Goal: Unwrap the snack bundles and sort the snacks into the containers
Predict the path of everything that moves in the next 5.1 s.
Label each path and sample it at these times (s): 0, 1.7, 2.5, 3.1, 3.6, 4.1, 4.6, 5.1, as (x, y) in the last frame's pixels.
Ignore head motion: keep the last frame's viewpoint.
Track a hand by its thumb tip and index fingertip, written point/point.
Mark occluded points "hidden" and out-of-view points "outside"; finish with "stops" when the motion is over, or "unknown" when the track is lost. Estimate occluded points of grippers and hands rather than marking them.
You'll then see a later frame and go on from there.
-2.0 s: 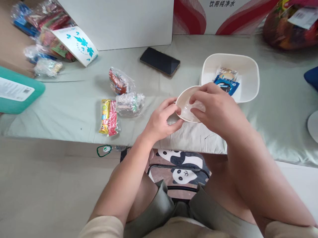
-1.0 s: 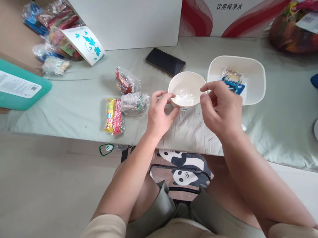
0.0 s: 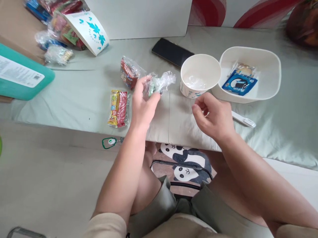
bunch of green-edged biscuit packets: hidden (204, 119) (191, 105) (193, 103) (184, 99) (189, 110) (194, 110) (197, 110)
white utility knife: (241, 118) (218, 107) (212, 111) (207, 114) (203, 116) (217, 112) (243, 126) (243, 126)
right hand: (195, 108)/(193, 107) (208, 113)/(204, 112) unknown

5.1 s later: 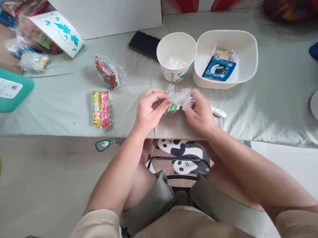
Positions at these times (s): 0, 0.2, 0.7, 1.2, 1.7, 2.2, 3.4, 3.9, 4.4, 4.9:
bunch of green-edged biscuit packets: (175, 102) (179, 105) (185, 105) (186, 107) (186, 110) (183, 113) (171, 104) (174, 108) (169, 107) (170, 107)
clear plastic wrap sheet: (183, 98) (186, 101) (192, 104) (174, 107) (171, 112) (161, 115) (165, 107) (163, 115) (155, 111) (155, 112)
left hand: (173, 102)/(169, 101) (174, 101)/(170, 105) (176, 109)/(174, 109) (136, 89)/(132, 97) (158, 93)/(146, 85) (127, 84)/(126, 88) (156, 92)/(151, 92) (139, 91)/(139, 103) (134, 97)/(132, 101) (136, 90)/(135, 92)
right hand: (183, 101)/(183, 101) (185, 104)/(183, 97) (192, 106)/(196, 109) (224, 103)/(231, 97) (206, 111)/(193, 105) (197, 113)/(186, 104) (191, 106)/(187, 93) (205, 95)/(200, 90) (164, 118)/(161, 100) (171, 112)/(164, 101)

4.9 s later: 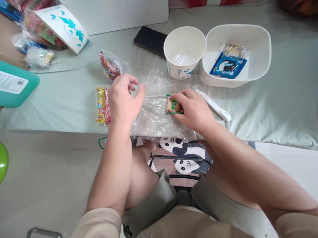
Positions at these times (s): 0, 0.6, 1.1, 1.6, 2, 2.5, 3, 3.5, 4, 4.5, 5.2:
bunch of green-edged biscuit packets: (175, 104) (178, 101) (209, 82) (268, 30) (228, 64) stops
clear plastic wrap sheet: (160, 109) (167, 111) (174, 112) (182, 109) (176, 106) (163, 102) (159, 107) (156, 106) (175, 110) (183, 113) (179, 124)
left hand: (142, 86)/(141, 89) (163, 117)/(167, 96) (162, 118)/(166, 96) (183, 87)/(187, 87) (191, 89)/(192, 90) (187, 91)/(186, 93) (189, 118)/(189, 102) (185, 129)/(187, 93) (164, 96)/(154, 74) (164, 114)/(166, 112) (163, 180)/(176, 129)
right hand: (177, 110)/(170, 98) (176, 109)/(172, 98) (206, 79)/(204, 71) (258, 33)/(271, 24) (307, 20)/(293, 20) (197, 96)/(200, 78) (197, 101)/(187, 97) (194, 97)/(188, 81) (206, 94)/(202, 72) (216, 104)/(206, 99) (216, 133)/(198, 122)

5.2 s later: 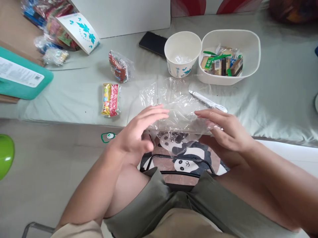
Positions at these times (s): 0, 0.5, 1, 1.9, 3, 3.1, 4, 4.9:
clear plastic wrap sheet: (174, 114) (187, 127) (168, 118) (179, 115) (173, 111) (173, 112) (171, 108) (181, 118)
left hand: (156, 154)/(171, 118) (170, 134)/(178, 130) (142, 97)/(157, 115) (148, 137)/(150, 140) (144, 110)/(144, 115) unknown
right hand: (207, 123)/(192, 114) (208, 111)/(198, 102) (205, 133)/(195, 114) (200, 98)/(197, 102) (205, 98)/(206, 93) (204, 99)/(206, 92) (185, 114)/(183, 118) (177, 131)/(175, 134)

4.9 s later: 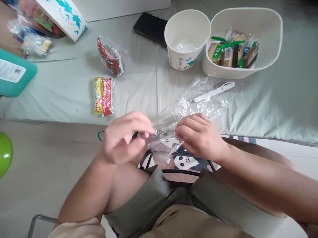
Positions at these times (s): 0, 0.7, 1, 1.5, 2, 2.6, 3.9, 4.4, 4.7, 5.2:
clear plastic wrap sheet: (185, 119) (206, 130) (211, 125) (204, 119) (208, 115) (202, 111) (196, 125) (186, 104) (181, 105) (184, 112)
left hand: (154, 137)/(160, 135) (185, 140)/(185, 131) (197, 144)/(196, 126) (191, 128)/(190, 128) (191, 120)/(173, 133) (183, 114)/(167, 125) (190, 134)/(190, 124) (181, 114)/(177, 109) (174, 113)/(175, 107) (167, 102)/(168, 105)
right hand: (180, 133)/(178, 137) (222, 132)/(221, 135) (221, 119)/(222, 122) (220, 121)/(224, 135) (219, 115)/(231, 131) (221, 103)/(228, 90) (204, 125)/(204, 123) (195, 110)/(195, 110) (192, 109)/(190, 105) (203, 104)/(195, 114)

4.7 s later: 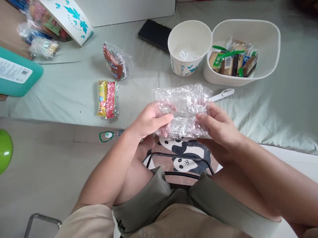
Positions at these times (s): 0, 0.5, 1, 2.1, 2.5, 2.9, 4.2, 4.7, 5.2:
clear plastic wrap sheet: (182, 111) (185, 117) (179, 119) (192, 66) (189, 45) (179, 50) (185, 49) stops
white utility knife: (218, 97) (218, 97) (218, 97) (218, 97) (218, 97) (218, 97) (218, 97) (208, 100) (189, 104)
wrapped bundle of red-brown snacks: (117, 61) (117, 61) (117, 61) (117, 61) (117, 61) (117, 61) (157, 94) (169, 93) (175, 92)
left hand: (175, 118)/(176, 112) (169, 107)/(169, 110) (164, 114)/(174, 104) (153, 94)/(148, 89) (158, 92)/(154, 91) (151, 85)/(146, 86) (157, 90)/(148, 76) (180, 100)/(164, 77) (184, 101)/(171, 82)
right hand: (193, 115)/(190, 111) (203, 110)/(196, 119) (183, 131)/(183, 128) (186, 70)/(193, 69) (193, 44)/(184, 43) (162, 20)/(172, 27) (206, 103)/(195, 95) (204, 106)/(203, 106) (189, 107)/(187, 117)

